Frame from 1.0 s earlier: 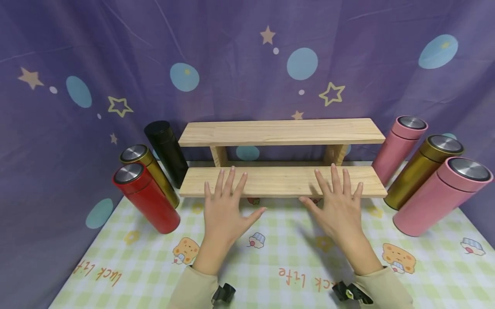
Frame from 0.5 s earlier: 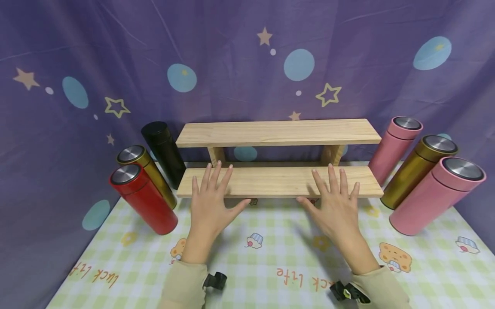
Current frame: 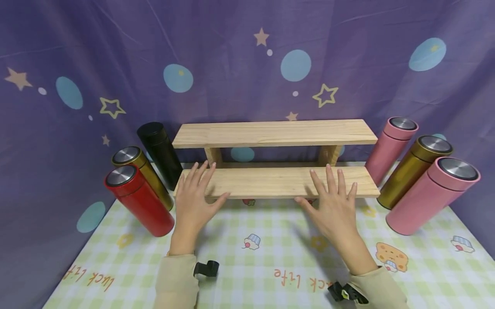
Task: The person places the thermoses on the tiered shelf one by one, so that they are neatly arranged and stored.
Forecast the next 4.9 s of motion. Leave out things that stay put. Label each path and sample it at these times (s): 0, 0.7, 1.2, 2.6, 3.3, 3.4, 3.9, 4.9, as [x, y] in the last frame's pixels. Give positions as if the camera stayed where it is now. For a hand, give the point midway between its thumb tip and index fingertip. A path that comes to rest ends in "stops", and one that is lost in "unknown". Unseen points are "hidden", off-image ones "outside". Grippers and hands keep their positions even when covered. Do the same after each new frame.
left hand: [216, 179] [195, 179] [187, 178] [188, 184] stops

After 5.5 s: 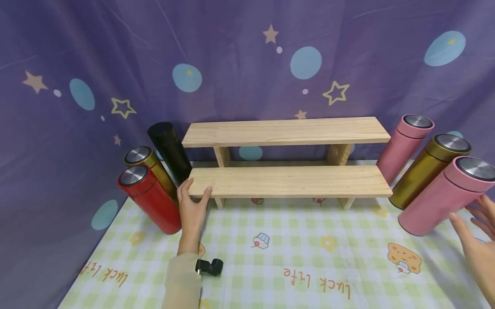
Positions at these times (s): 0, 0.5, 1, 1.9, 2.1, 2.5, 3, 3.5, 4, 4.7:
pink thermos: [447, 197] [447, 197] [445, 196] [442, 196] [441, 193] [431, 186] [414, 177] [394, 163] [378, 150] [370, 121]
right hand: [459, 202] [446, 195] [432, 200] [430, 200] [428, 197] [413, 192] [395, 184] [377, 169] [363, 157] [354, 129]

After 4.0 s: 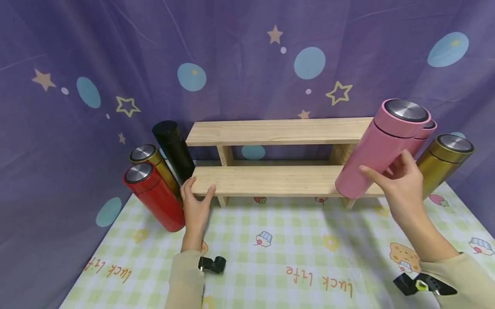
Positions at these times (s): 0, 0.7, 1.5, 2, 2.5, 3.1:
pink thermos: [381, 149] [373, 120] [362, 97] [354, 83] [352, 79] [347, 84]
right hand: [366, 157] [357, 129] [348, 101] [343, 86] [343, 80] [338, 84]

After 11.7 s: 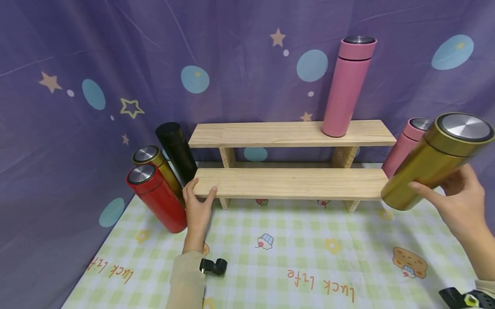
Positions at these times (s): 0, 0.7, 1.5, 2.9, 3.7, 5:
gold thermos: [435, 161] [401, 153] [362, 143] [331, 104] [316, 95] [303, 92]
right hand: [418, 170] [384, 161] [347, 150] [317, 108] [306, 97] [295, 92]

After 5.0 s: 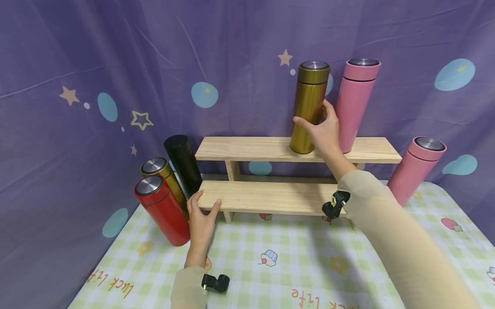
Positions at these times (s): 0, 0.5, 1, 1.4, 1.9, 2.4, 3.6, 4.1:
right hand: [300, 107] [302, 108] [309, 109] [321, 123] [342, 150] [362, 175] [416, 190] [423, 186]

